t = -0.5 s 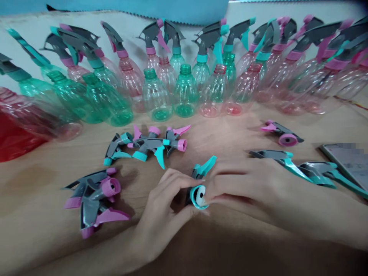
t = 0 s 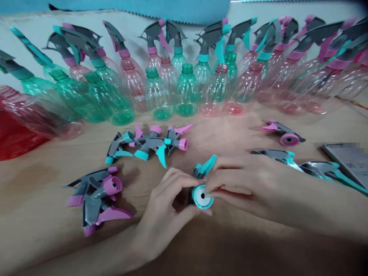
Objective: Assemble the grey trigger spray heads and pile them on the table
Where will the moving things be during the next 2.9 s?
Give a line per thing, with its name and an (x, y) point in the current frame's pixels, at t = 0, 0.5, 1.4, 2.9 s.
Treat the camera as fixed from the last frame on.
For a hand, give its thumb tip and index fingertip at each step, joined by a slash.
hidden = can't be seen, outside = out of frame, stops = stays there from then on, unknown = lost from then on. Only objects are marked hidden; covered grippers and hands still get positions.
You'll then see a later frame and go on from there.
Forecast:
grey and teal spray head: (200, 184) (200, 184) (195, 184) (193, 179)
left hand: (210, 210)/(205, 195) (209, 206)/(205, 198) (204, 201)/(207, 187) (198, 198)/(200, 182)
right hand: (217, 192)/(207, 198) (215, 203)/(207, 204) (213, 201)/(209, 208) (205, 193)/(200, 190)

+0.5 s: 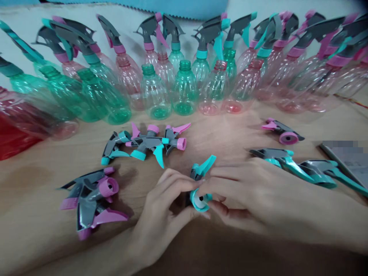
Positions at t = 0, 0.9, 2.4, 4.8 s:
grey and teal spray head: (198, 186) (193, 184) (190, 178) (256, 143)
grey and pink spray head: (91, 206) (91, 206) (91, 206) (65, 231)
left hand: (207, 208)/(204, 200) (202, 202)/(206, 188) (196, 199)/(199, 183) (95, 217)/(86, 191)
right hand: (214, 204)/(206, 205) (212, 202)/(207, 209) (204, 194)/(199, 191) unknown

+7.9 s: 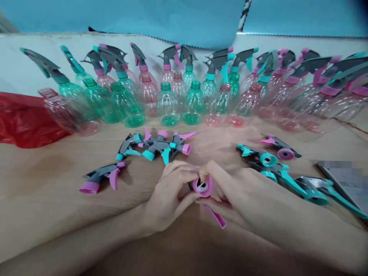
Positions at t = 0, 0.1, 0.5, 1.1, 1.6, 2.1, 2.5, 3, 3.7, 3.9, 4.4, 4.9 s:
grey and pink spray head: (203, 192) (204, 192) (200, 187) (201, 187) (200, 188) (199, 185) (199, 185) (200, 188) stops
white round gasket: hidden hidden hidden (201, 181) (209, 186) (205, 177) (207, 173) (202, 185) (202, 183) (203, 185) (202, 182) (200, 183)
left hand: (203, 192)/(204, 181) (203, 193)/(204, 183) (202, 189)/(204, 173) (203, 191)/(205, 175) (202, 191)/(206, 177) (204, 189)/(204, 171) (204, 188)/(203, 172) (205, 191)/(203, 179) (206, 195)/(205, 180) (207, 195)/(205, 180) (207, 196)/(205, 178) (206, 196)/(204, 177)
right hand: (208, 196)/(210, 198) (211, 197)/(208, 197) (209, 192)/(212, 195) (212, 189)/(217, 189) (212, 191)/(213, 193) (214, 183)/(210, 187) (207, 177)/(203, 174) (202, 177)/(198, 179) (208, 189)/(205, 189) (213, 186)/(206, 184) (212, 183)/(205, 182) (212, 187)/(200, 180)

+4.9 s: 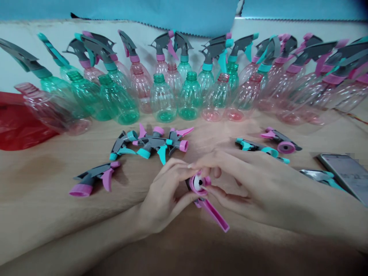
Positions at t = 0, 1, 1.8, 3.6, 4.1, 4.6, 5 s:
grey and pink spray head: (199, 191) (199, 191) (203, 190) (244, 151) (240, 156) stops
grey and teal spray head: (156, 143) (156, 143) (156, 143) (156, 143) (156, 143) (156, 143) (155, 168)
left hand: (204, 196)/(203, 176) (206, 198)/(204, 183) (209, 188)/(205, 176) (221, 172)/(223, 170) (175, 168)/(181, 165) (181, 202)/(189, 192) (190, 223)/(184, 185)
right hand: (211, 187)/(198, 180) (208, 190)/(205, 194) (220, 187)/(206, 190) (256, 153)/(247, 153) unknown

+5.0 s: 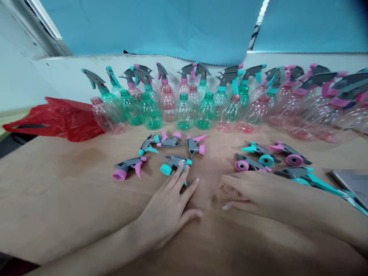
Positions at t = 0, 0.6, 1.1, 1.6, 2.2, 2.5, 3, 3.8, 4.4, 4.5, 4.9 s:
grey and pink spray head: (129, 165) (135, 164) (168, 207) (218, 217) (228, 177) (221, 172) (224, 173) stops
white round gasket: hidden hidden hidden hidden (236, 179) (227, 171) (228, 172) (231, 172) (234, 173) (242, 172) (244, 166)
left hand: (201, 211)/(197, 181) (153, 166)/(156, 157) (169, 248)/(169, 196) (238, 256)/(230, 229) (250, 191)/(239, 176) (239, 181)/(231, 170) (234, 179)/(226, 171) (218, 186)/(227, 180) (239, 186)/(227, 173) (239, 186)/(227, 173) (234, 185)/(227, 173)
right hand: (227, 206)/(236, 201) (208, 198)/(202, 187) (199, 212)/(189, 187) (246, 194)/(240, 190) unknown

